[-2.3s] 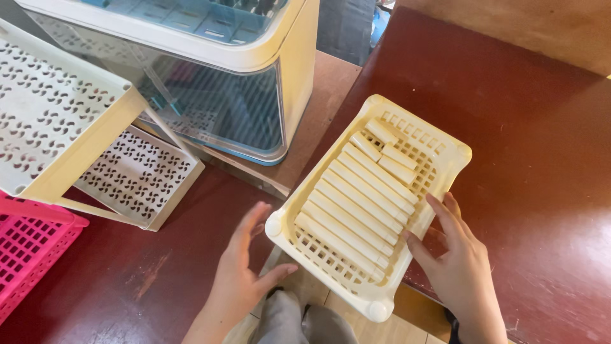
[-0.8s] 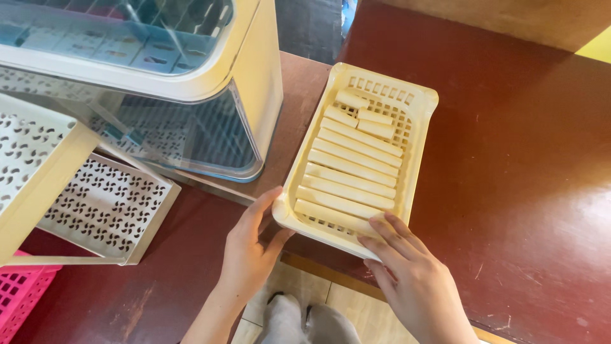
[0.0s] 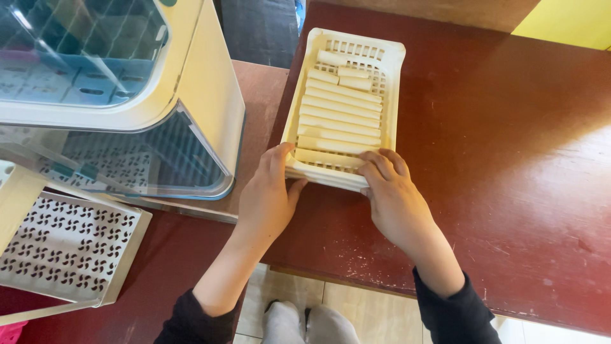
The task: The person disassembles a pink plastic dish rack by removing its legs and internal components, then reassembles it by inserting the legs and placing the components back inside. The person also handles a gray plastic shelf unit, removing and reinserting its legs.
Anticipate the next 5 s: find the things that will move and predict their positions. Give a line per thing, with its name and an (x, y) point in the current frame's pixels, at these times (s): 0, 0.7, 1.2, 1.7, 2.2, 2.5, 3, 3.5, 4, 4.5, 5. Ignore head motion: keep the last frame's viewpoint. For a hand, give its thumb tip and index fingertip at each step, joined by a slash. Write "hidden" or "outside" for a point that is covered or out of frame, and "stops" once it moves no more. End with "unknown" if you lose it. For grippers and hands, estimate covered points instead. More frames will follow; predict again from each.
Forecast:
stack of cream plastic baskets with tubes: (344, 110) (313, 115) stops
white and blue dish cabinet with clear lid: (119, 96) (119, 96) (119, 96) (119, 96) (108, 114) (125, 113) (121, 118) (117, 106) (79, 115) outside outside
left hand: (303, 181)/(289, 146) (284, 233)/(260, 183) (179, 308)/(140, 276) outside outside outside outside outside outside outside outside
right hand: (371, 190)/(361, 170) (304, 219)/(292, 185) (187, 294)/(165, 257) (148, 186)/(189, 118) (136, 167)/(197, 81) (129, 172)/(188, 81) (129, 174)/(177, 97) (145, 154)/(196, 81) (144, 195)/(183, 133) (73, 321)/(61, 260) outside

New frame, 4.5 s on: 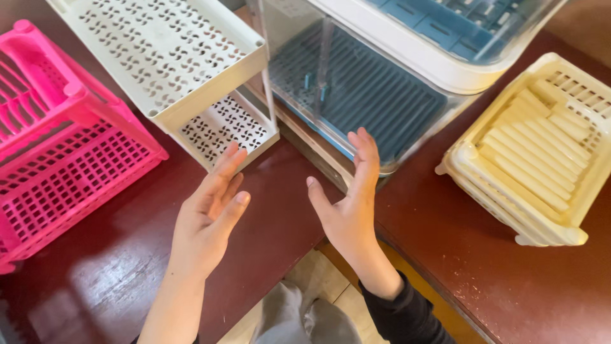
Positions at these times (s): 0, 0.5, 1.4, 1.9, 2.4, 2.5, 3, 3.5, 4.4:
pink dish rack slatted tray: (29, 86) (29, 86) (29, 86) outside outside outside outside outside (9, 251)
pink dish rack grid base with legs: (72, 186) (72, 186) (72, 186) (75, 193) (74, 204) (77, 210) (91, 249) (89, 266) (76, 270)
small round pink cap: (74, 90) (74, 90) (74, 90) hidden hidden hidden hidden hidden (168, 202)
small round pink cap: (23, 26) (23, 26) (23, 26) (23, 26) (30, 44) (32, 50) (59, 80) (69, 115) (79, 118)
left hand: (246, 196)/(241, 155) (105, 226)/(82, 193) outside outside outside outside outside outside (79, 302)/(37, 274)
right hand: (313, 179)/(359, 132) (196, 210)/(198, 168) (79, 156)/(52, 118) (86, 129)/(64, 109) (94, 131)/(77, 121) (95, 136)/(79, 127) (133, 174)/(117, 164) (151, 213)/(135, 202) (167, 214)/(154, 193)

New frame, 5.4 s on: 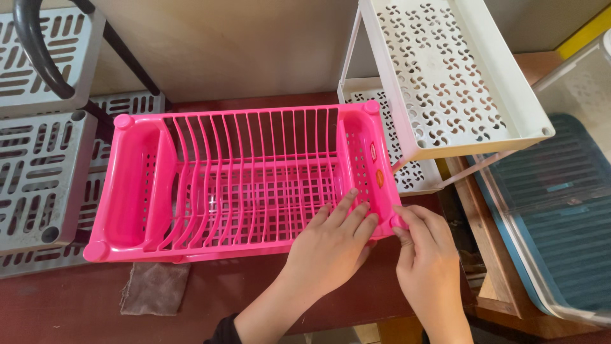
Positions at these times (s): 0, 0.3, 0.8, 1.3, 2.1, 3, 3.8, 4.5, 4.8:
pink dish rack slatted tray: (250, 180) (248, 181) (247, 180) (250, 179) (251, 177) (249, 180) (237, 183) (219, 180) (205, 177)
small round pink cap: (95, 251) (95, 251) (95, 251) (95, 251) (95, 251) (95, 251) (95, 251) (114, 244) (110, 245)
left hand: (368, 247)/(370, 214) (364, 243)/(356, 211) (361, 234)/(346, 197) (357, 224)/(350, 197) (362, 238)/(352, 199) (359, 239)/(351, 198) (302, 238)/(290, 207) (101, 254)/(103, 231) (97, 255)/(102, 233)
right hand: (404, 229)/(401, 209) (383, 205)/(393, 188) (372, 151)/(370, 137) (372, 125)/(362, 101) (366, 119)/(367, 104) (356, 110)/(360, 100) (349, 175)/(351, 174) (136, 252)/(157, 214) (138, 254)/(160, 214)

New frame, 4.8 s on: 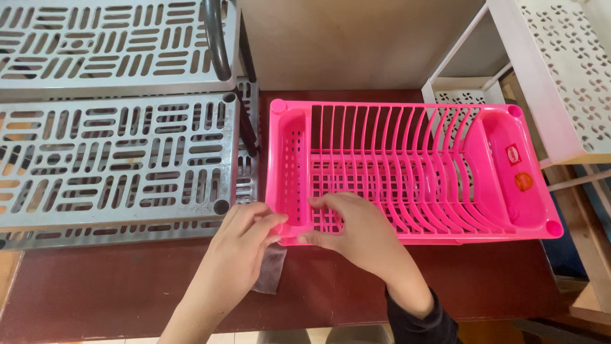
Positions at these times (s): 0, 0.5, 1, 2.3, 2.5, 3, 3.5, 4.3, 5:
left hand: (272, 237)/(281, 217) (275, 240)/(279, 218) (274, 232)/(275, 207) (283, 104)/(280, 95) (282, 105)/(280, 94) (285, 115)/(292, 104) (289, 194)/(272, 148) (265, 228)/(261, 202) (249, 247)/(250, 225)
right hand: (306, 240)/(316, 203) (306, 241)/(314, 202) (304, 243)/(313, 201) (273, 241)/(315, 159) (272, 240)/(315, 159) (272, 240)/(315, 159) (291, 213)/(316, 161) (535, 218)/(564, 199) (572, 241)/(508, 202)

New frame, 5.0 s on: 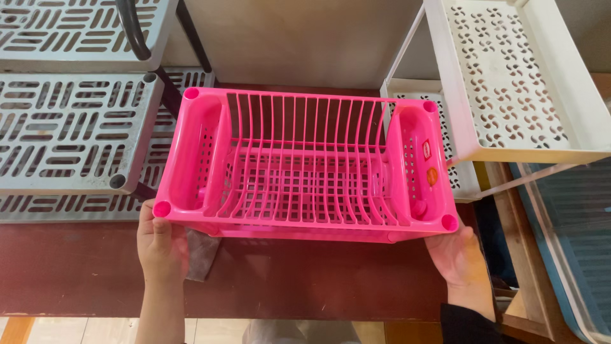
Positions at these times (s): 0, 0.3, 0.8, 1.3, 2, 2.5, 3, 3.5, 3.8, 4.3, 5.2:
left hand: (154, 222)/(168, 204) (150, 226)/(166, 204) (162, 224)/(173, 208) (160, 228)/(174, 204) (150, 226)/(173, 207) (164, 220)/(171, 199) (157, 224)/(174, 199) (160, 229)/(173, 199) (162, 227)/(172, 197) (160, 227)/(171, 203) (156, 234)/(166, 206)
right hand: (473, 227)/(432, 192) (463, 237)/(430, 194) (475, 234)/(440, 194) (477, 233)/(443, 191) (487, 223)/(436, 188) (442, 211)/(431, 190) (454, 214)/(438, 185) (475, 223)/(441, 184) (470, 222)/(440, 184) (451, 218)/(439, 186) (453, 217)/(440, 184)

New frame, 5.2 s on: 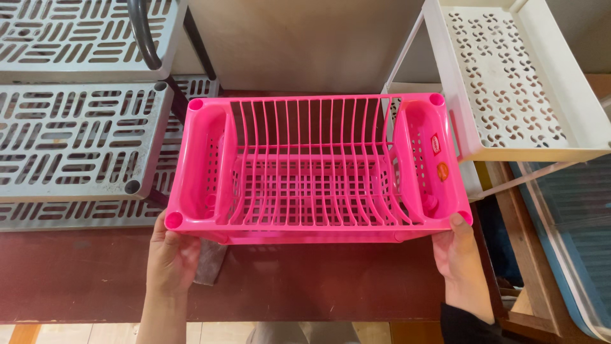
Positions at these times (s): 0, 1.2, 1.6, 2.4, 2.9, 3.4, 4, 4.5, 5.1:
pink dish rack slatted tray: (315, 162) (314, 162) (318, 155) (318, 152) (326, 152) (314, 153) (324, 151) (335, 173) (342, 169)
left hand: (167, 235)/(176, 208) (150, 181)/(188, 166) (202, 112)/(214, 104) (196, 126)/(200, 100) (188, 150)/(211, 144) (166, 131)/(206, 138) (178, 141)/(209, 141) (156, 176)/(171, 160) (218, 205)/(193, 179)
right hand: (456, 216)/(443, 185) (454, 206)/(443, 181) (453, 198)/(447, 183) (479, 219)/(450, 188) (492, 214)/(459, 189) (473, 213)/(452, 190) (477, 198)/(472, 171) (504, 204)/(493, 189) (502, 213)/(495, 201)

